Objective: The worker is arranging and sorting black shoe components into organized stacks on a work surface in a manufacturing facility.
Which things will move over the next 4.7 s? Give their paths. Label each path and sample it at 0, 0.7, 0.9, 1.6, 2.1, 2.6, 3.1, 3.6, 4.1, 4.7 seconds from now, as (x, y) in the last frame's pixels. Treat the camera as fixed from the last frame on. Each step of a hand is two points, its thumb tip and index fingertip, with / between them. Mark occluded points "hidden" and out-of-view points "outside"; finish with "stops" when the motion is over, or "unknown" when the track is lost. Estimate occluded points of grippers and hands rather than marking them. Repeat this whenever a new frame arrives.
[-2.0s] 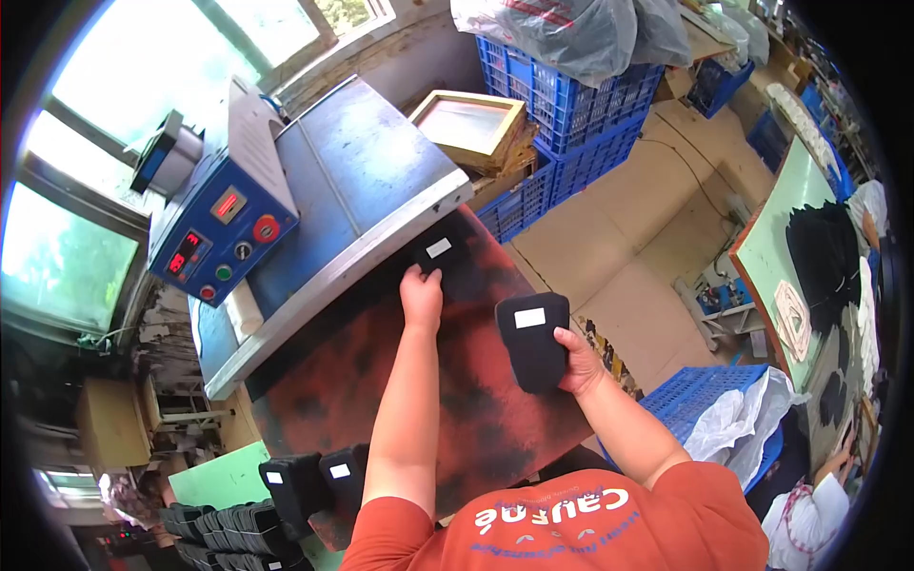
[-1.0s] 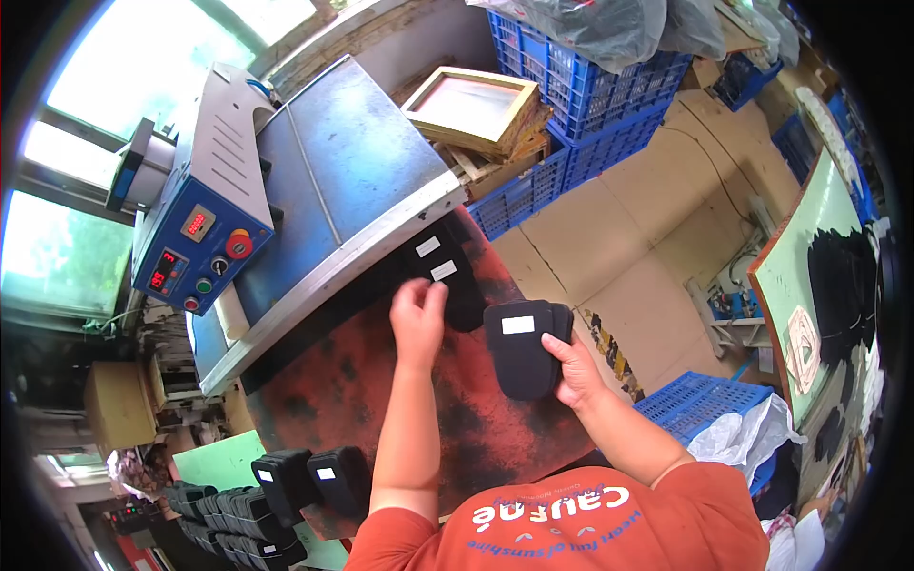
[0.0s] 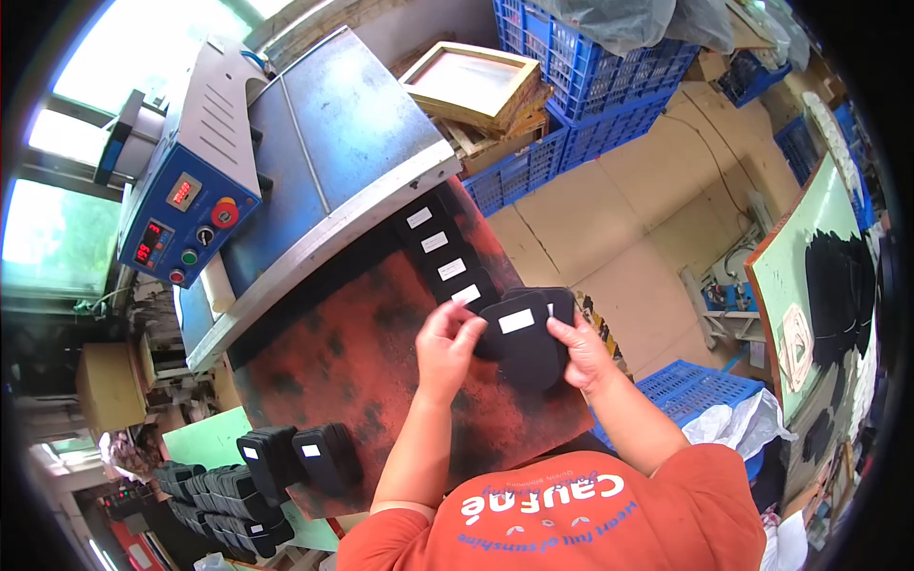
stack of black shoe pieces: (531, 335) (575, 341) (555, 372) (609, 379) (511, 349) (446, 330) (436, 337) hidden hidden hidden
left hand: (470, 321)/(460, 308) (475, 355)/(465, 339) (499, 372)/(487, 354) (500, 405)/(495, 394) (419, 333)/(416, 344) (404, 313)/(397, 305) (399, 313)/(388, 298) (398, 295)/(365, 272) (409, 291)/(373, 265) unknown
right hand: (551, 319)/(542, 301) (595, 323)/(570, 315) (574, 353)/(562, 337) (642, 357)/(607, 350) (539, 326)/(512, 317) (470, 299)/(453, 294) (445, 313)/(433, 308) (380, 264)/(385, 256) (379, 241)/(387, 238) (379, 238)/(389, 240)

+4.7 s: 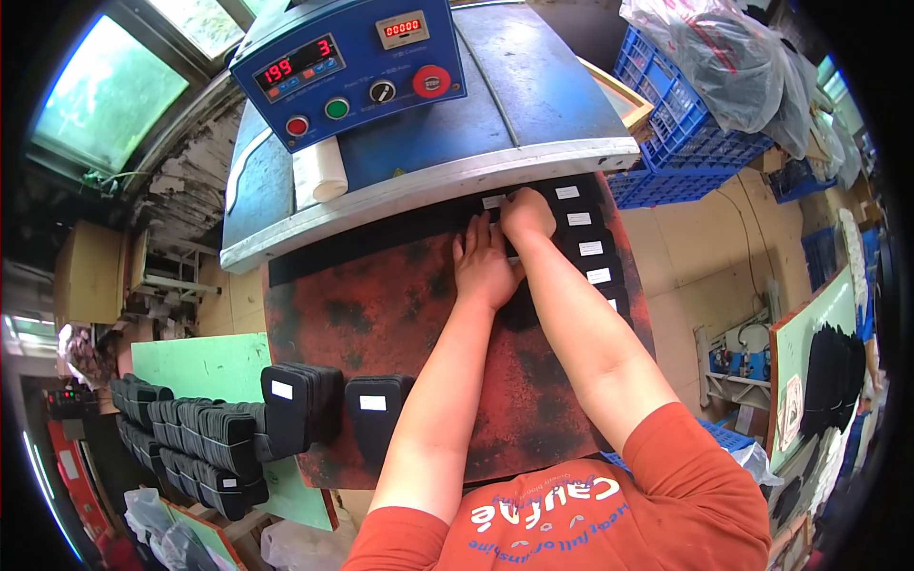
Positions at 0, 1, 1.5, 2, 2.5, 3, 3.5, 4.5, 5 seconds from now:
stack of black shoe pieces: (377, 414) (377, 414) (389, 412) (420, 401) (494, 405) (494, 405) (494, 405) (494, 405) (506, 404)
right hand: (505, 199)/(508, 206) (513, 199)/(520, 197) (426, 387)/(444, 362) (432, 418)/(425, 383) (503, 362)/(516, 326) (514, 262)/(518, 264) (523, 259)/(525, 261) (528, 295)/(537, 295) (537, 402)/(513, 362)

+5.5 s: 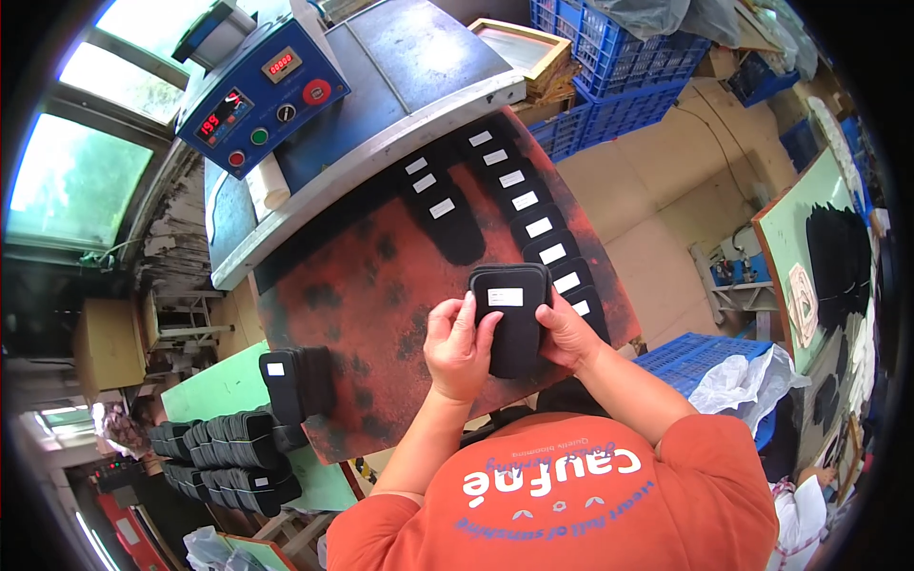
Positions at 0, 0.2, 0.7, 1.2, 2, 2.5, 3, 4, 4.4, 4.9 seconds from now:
stack of black shoe pieces: (510, 317) (540, 303) (538, 305) (556, 309) (570, 352) (585, 344) (604, 325) (439, 279) (450, 269) (463, 270)
left hand: (489, 316)/(471, 298) (462, 283)/(456, 277) (464, 272)/(458, 262) (469, 277)/(462, 266) (477, 300)/(468, 294) (490, 328)/(481, 318) (484, 348)/(476, 338) (375, 233)/(365, 231) (354, 230)/(341, 224) (371, 260)/(363, 257)
right hand: (542, 307)/(517, 277) (567, 287)/(534, 271) (557, 287)/(550, 266) (576, 296)/(568, 274) (595, 342)/(586, 318) (611, 335)/(594, 312) (631, 313)/(606, 298) (456, 268)/(459, 249) (478, 246)/(457, 240) (488, 245)/(468, 238)

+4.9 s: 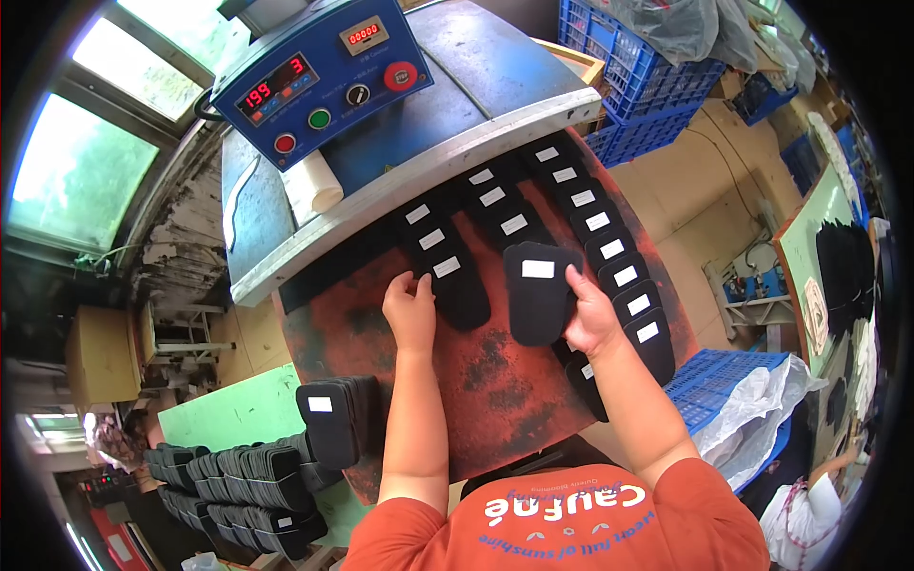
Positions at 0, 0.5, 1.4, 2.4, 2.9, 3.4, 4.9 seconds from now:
stack of black shoe pieces: (540, 293) (537, 313) (555, 344) hidden hidden hidden hidden
stack of black shoe pieces: (338, 418) (338, 418) (338, 418) (338, 418) (338, 418) (337, 409) (462, 344)
black shoe piece with white label: hidden hidden hidden (542, 425) (531, 426) (519, 428) (519, 428)
left hand: (428, 278)/(416, 274) (450, 307)/(435, 297) (486, 357)/(462, 345) (495, 401)/(493, 402) (371, 435)/(361, 434) (326, 407)/(337, 395) (360, 261)/(359, 263)
right hand: (568, 267)/(543, 259) (563, 280)/(544, 274) (582, 305)/(554, 310) (586, 372)/(574, 365) (503, 423)/(492, 414) (359, 368)/(388, 354) (479, 342)/(478, 312)

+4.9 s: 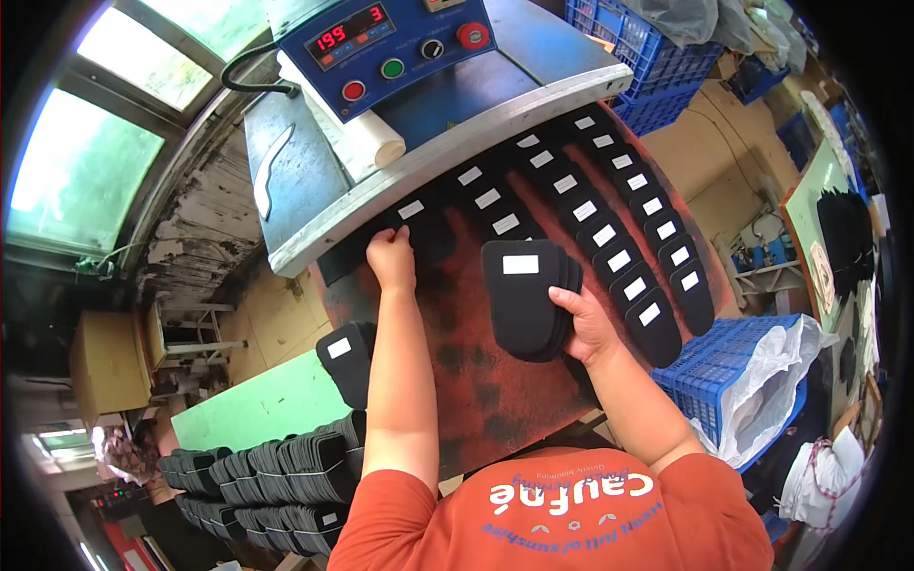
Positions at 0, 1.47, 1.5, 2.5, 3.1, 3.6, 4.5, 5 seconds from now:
stack of black shoe pieces: (530, 297) (545, 305) (542, 311) (564, 353) (569, 380) (540, 388) (412, 393) (442, 401)
small stack of black shoe pieces: (347, 363) (347, 363) (347, 363) (347, 363) (347, 363) (361, 356) (383, 419) (389, 505)
black shoe piece with white label: hidden hidden hidden hidden (557, 392) (539, 413) stops
left hand: (402, 228)/(399, 233) (430, 295)/(420, 286) (433, 295)/(422, 286) (473, 344)/(465, 334) (516, 386)/(505, 372) (370, 371)/(346, 378) (387, 418)/(366, 401) (388, 506)/(379, 496)
right hand: (548, 293)/(539, 266) (569, 276)/(540, 272) (565, 281)/(541, 274) (586, 309)/(560, 309) (580, 340)/(561, 336) (557, 336)/(531, 340) (414, 376)/(408, 354) (463, 369)/(435, 373)

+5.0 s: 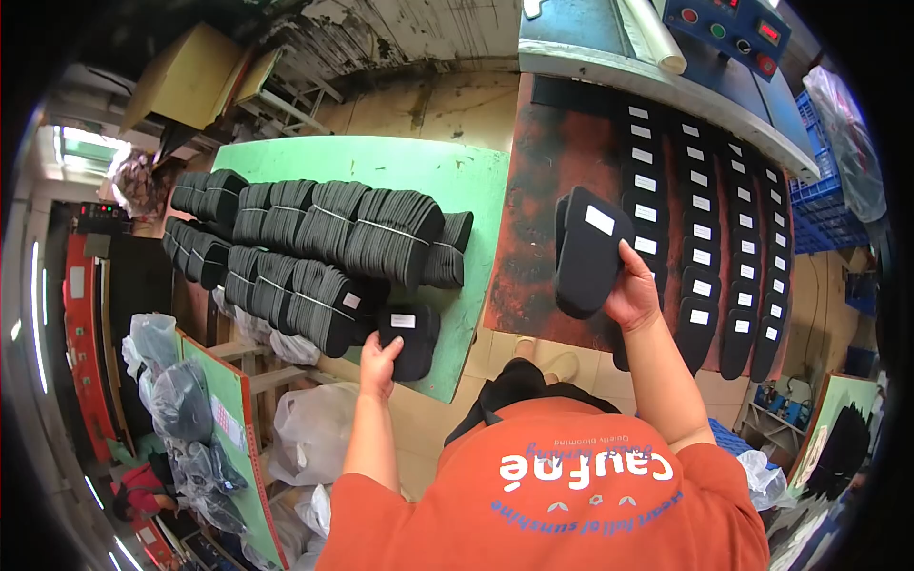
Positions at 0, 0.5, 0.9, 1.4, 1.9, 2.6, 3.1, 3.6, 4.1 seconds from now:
stack of black shoe pieces: (590, 251) (556, 270) (635, 223) (630, 200) (632, 201) (632, 213) (634, 227) (633, 248) (628, 275)
left hand: (402, 340)/(395, 327) (506, 269)/(501, 262) (542, 126)/(537, 128) (570, 134)/(564, 127) (566, 152)/(564, 145) (546, 166)/(540, 156) (544, 194)/(538, 186) (540, 223)/(534, 211) (537, 253)/(531, 238)
right hand: (617, 243)/(586, 231) (586, 256)/(575, 235) (664, 223)/(653, 205) (666, 192)/(646, 177) (668, 191)/(645, 177) (675, 203)/(646, 186) (670, 219)/(650, 203) (669, 239)/(642, 220) (653, 263)/(643, 251)

